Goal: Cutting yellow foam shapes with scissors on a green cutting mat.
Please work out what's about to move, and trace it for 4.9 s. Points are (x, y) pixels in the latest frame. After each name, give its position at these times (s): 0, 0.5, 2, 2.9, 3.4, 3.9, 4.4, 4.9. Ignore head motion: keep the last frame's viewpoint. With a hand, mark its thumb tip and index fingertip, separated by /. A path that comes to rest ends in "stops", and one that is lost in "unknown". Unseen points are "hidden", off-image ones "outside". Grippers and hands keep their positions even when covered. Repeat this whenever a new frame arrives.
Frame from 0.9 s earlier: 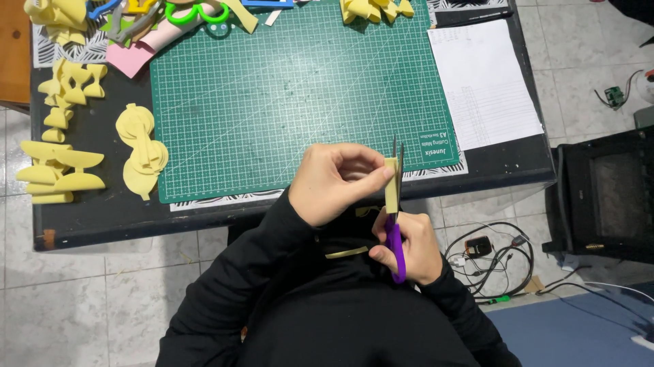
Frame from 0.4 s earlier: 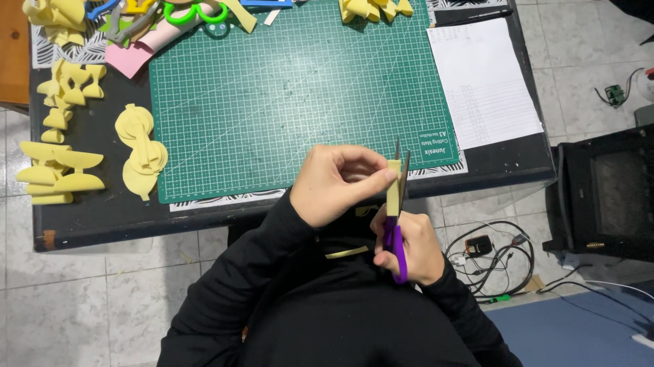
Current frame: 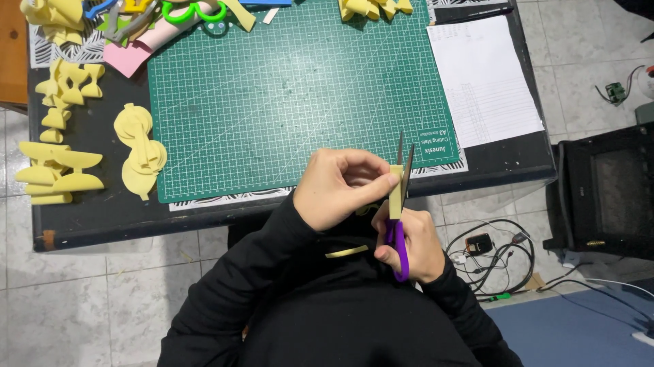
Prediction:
purple-handled scissors: (400, 210) (400, 209) (431, 172) (403, 201) (387, 216) stops
yellow foam strip: (395, 192) (394, 189) (377, 183) (375, 162) stops
left hand: (392, 181)/(390, 179) (391, 177)/(389, 176) (383, 188)/(373, 174) (374, 180)/(374, 178) (375, 178)/(374, 175) (377, 179)/(374, 176) (378, 184)/(375, 181) (379, 184)/(375, 182)
right hand: (370, 257)/(380, 235) (366, 248)/(384, 239) (393, 193)/(395, 194) (374, 243)/(381, 226) (364, 262)/(376, 241) (363, 258)/(378, 241) (363, 258)/(381, 243) (363, 257)/(385, 248)

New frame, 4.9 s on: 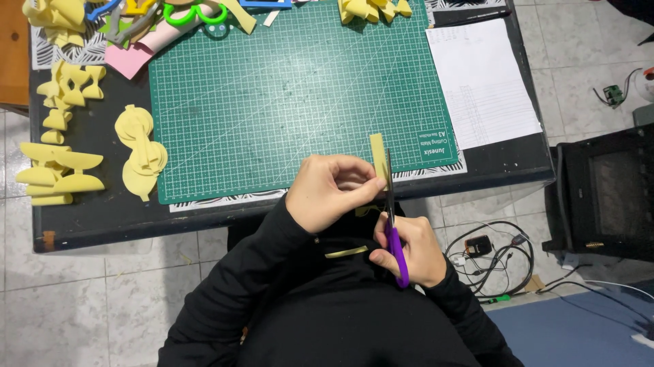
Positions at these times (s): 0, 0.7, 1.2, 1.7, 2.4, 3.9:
yellow foam strip: (380, 161) (386, 169) (387, 169) (390, 175) (386, 178) (392, 193)
left hand: (380, 184)/(376, 183) (384, 185)/(381, 182) (384, 186)/(381, 182) (385, 182)/(384, 178) (384, 168)/(380, 164) (387, 184)/(386, 181)

